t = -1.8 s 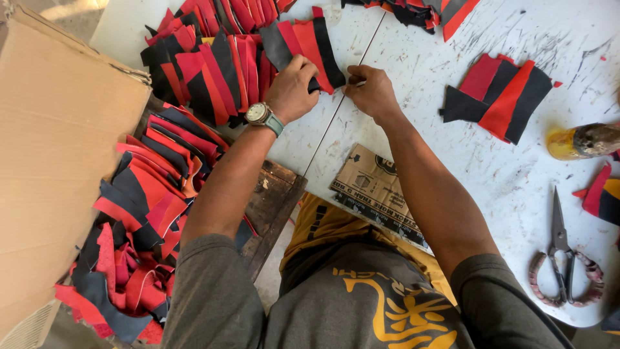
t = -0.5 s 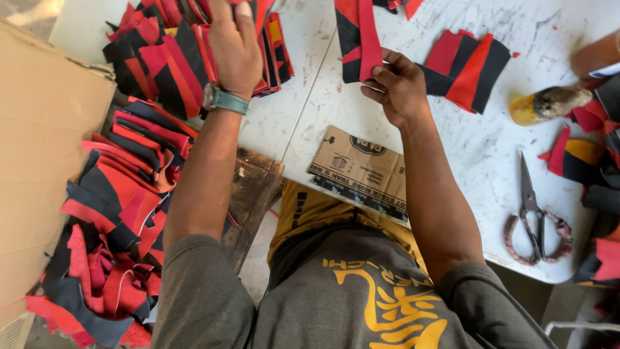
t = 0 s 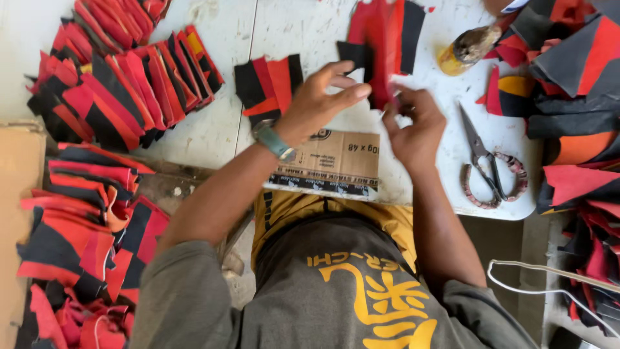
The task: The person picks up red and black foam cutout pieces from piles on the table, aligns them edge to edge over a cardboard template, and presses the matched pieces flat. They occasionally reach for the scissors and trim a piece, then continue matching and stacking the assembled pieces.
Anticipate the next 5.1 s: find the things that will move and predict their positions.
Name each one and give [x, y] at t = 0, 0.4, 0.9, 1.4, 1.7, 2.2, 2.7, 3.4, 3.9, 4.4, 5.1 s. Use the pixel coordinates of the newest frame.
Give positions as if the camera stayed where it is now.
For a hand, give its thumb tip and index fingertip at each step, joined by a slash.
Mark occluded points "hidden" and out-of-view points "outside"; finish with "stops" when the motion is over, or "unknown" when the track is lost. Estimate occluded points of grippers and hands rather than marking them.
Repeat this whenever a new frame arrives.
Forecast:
printed cardboard template: [331, 162] [331, 162] [331, 162] [331, 162] [331, 162] [331, 162] [316, 152] [368, 153] [377, 160] [325, 141] [311, 137]
patchwork foam piece with long red edge strip: [382, 53] [393, 102] [391, 95] [387, 108] [399, 121] [404, 125] [413, 152] [388, 190] [394, 195] [394, 195] [458, 109]
left hand: [357, 97]/[349, 73] [391, 96]/[399, 87] [368, 116]/[366, 103] [364, 126]/[364, 117] [380, 148]/[378, 124] [375, 155]/[370, 121] [353, 134]/[350, 117] [404, 140]/[403, 124] [414, 146]/[409, 129] [364, 126]/[366, 105] [416, 152]/[424, 142]
right hand: [386, 105]/[390, 86] [406, 134]/[411, 121] [419, 110]/[417, 110] [405, 130]/[408, 122] [422, 140]/[420, 136] [414, 154]/[419, 138] [427, 180]/[439, 161] [442, 186]/[439, 172] [447, 192]/[449, 172] [431, 192]/[456, 163] [466, 157]/[480, 136]

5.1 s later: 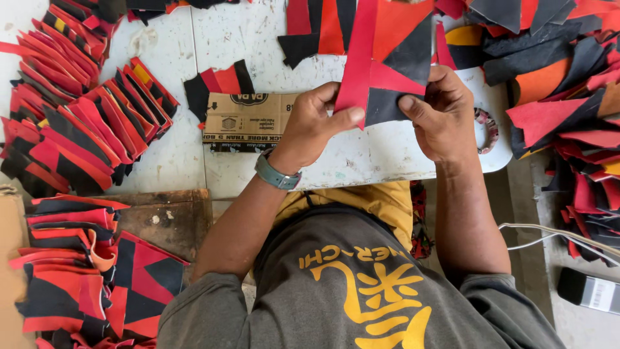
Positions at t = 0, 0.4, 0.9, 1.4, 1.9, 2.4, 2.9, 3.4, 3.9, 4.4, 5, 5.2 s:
patchwork foam piece with long red edge strip: [386, 58] [391, 64] [389, 64] [383, 85] [386, 112] [385, 108] [388, 105] [388, 107] [377, 109] [383, 112] [369, 103] [368, 104]
left hand: [354, 111]/[361, 99] [369, 104]/[371, 97] [365, 102]/[363, 93] [374, 106]/[376, 90] [374, 122]/[373, 100] [376, 95]/[374, 82] [383, 80]/[377, 83] [383, 83]/[375, 87] [365, 103]/[358, 109] [364, 124]/[357, 127] [351, 149]/[353, 115] [352, 152]/[348, 113]
right hand: [400, 103]/[409, 78] [388, 106]/[388, 81] [373, 111]/[378, 97] [392, 111]/[388, 85] [382, 115]/[386, 92] [385, 106]/[392, 92] [399, 84]/[397, 86] [400, 80]/[397, 89] [387, 93]/[388, 90] [377, 119]/[387, 110] [359, 164]/[375, 121] [358, 168]/[372, 126]

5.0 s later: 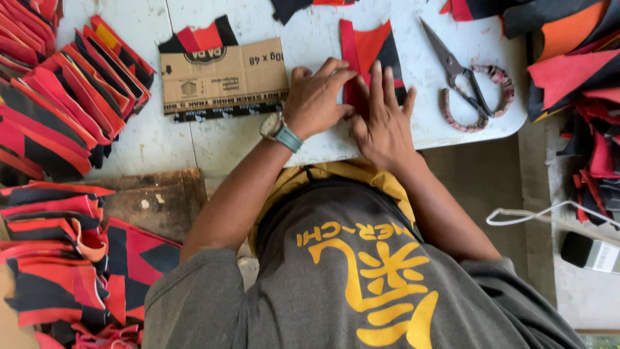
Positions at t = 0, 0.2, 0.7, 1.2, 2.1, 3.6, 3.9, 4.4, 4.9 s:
printed cardboard template: [225, 80] [225, 80] [225, 80] [225, 80] [225, 80] outside [548, 19] [476, 10] [350, 65]
black, red and orange striped foam piece: [199, 38] [199, 38] [199, 38] [199, 38] [199, 38] [275, 81] [309, 66] [295, 22] [295, 22]
left hand: [351, 111]/[352, 73] [351, 114]/[347, 70] [353, 107]/[354, 69] [356, 106]/[356, 67] [356, 109]/[359, 77] [266, 56]/[258, 34] [308, 41]/[304, 17] [314, 3]/outside [297, 61]/[281, 59]
right hand: [360, 126]/[376, 78] [359, 131]/[374, 84] [374, 91]/[370, 82] [375, 89]/[374, 89] [368, 141]/[381, 89] [563, 37]/[565, 15] [614, 83]/[594, 72] [541, 40]/[556, 20] [413, 56]/[423, 37]

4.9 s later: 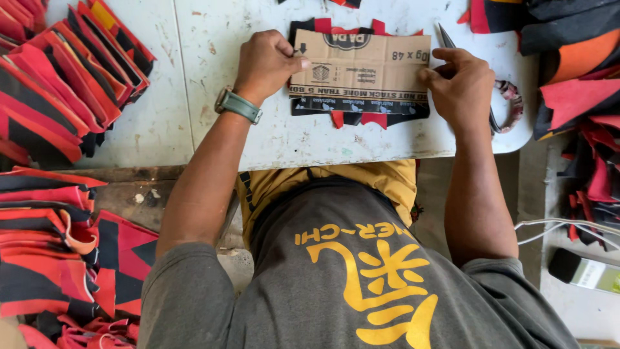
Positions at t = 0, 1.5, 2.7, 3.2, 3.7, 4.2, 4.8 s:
patchwork foam piece with long red edge strip: [382, 119] [382, 119] [382, 119] [382, 119] [401, 23] [404, 24] [404, 27]
scissors with cloth-wrapped handles: [499, 102] [499, 102] [499, 102] [533, 75] [468, 72] [469, 78] [474, 81]
left hand: [306, 63]/[289, 59] [308, 72]/[294, 36] [322, 92]/[321, 48] stops
right hand: [426, 70]/[437, 51] [406, 114]/[429, 66] [408, 121]/[466, 76] [445, 32]/[449, 25] [427, 19]/[432, 26] [435, 22]/[435, 21] [439, 14]/[435, 21]

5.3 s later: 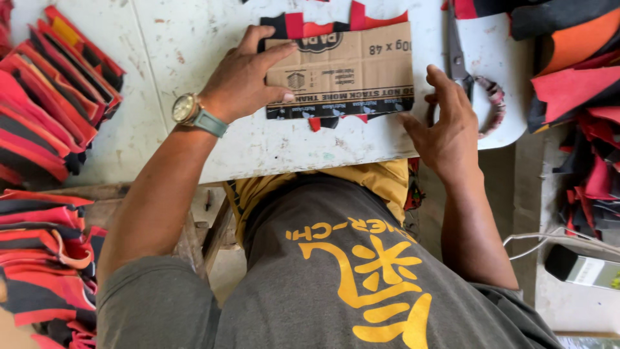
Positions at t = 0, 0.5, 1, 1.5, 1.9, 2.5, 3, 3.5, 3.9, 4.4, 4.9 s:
printed cardboard template: [339, 73] [312, 76] [314, 78] [316, 71] [316, 72] [319, 73] [324, 70] [326, 70] [320, 73] [320, 73] [329, 70]
left hand: [291, 99]/[294, 47] [268, 107]/[264, 58] [302, 107]/[320, 71] [244, 69]/[233, 27] [250, 85]/[240, 43] [263, 97]/[266, 75] [273, 99]/[306, 61] [286, 89]/[324, 58] [294, 83]/[333, 64] [313, 81]/[354, 70] [324, 57]/[369, 61]
right hand: [402, 122]/[425, 76] [370, 116]/[380, 77] [388, 105]/[403, 65] [369, 111]/[377, 77] [373, 111]/[378, 78] [374, 118]/[404, 65] [379, 116]/[423, 55] [388, 62]/[410, 16] [385, 38]/outside [380, 131]/[389, 97] [384, 124]/[395, 90]

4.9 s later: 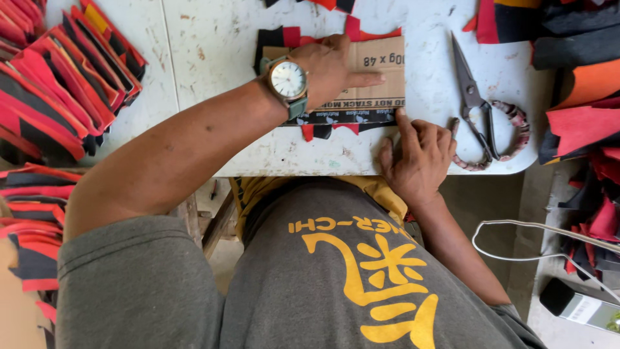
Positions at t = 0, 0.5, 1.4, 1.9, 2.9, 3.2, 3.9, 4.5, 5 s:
printed cardboard template: [337, 82] [328, 86] [318, 84] [319, 81] [344, 83] [348, 82] [337, 91] [331, 88] [327, 84]
left hand: [334, 69]/[379, 77] [359, 116]/[372, 77] [263, 86]/[263, 42] [264, 83]/[263, 32] [332, 97]/[369, 75] [330, 94]/[367, 66] [350, 91]/[384, 86] [356, 115]/[386, 74] [358, 89]/[378, 79]
right hand: [387, 142]/[401, 110] [380, 145]/[391, 121] [374, 141]/[385, 114] [375, 137]/[383, 113] [402, 151]/[410, 126] [393, 153]/[398, 128] [405, 167]/[410, 145] [380, 150]/[398, 112] [366, 144]/[383, 109]

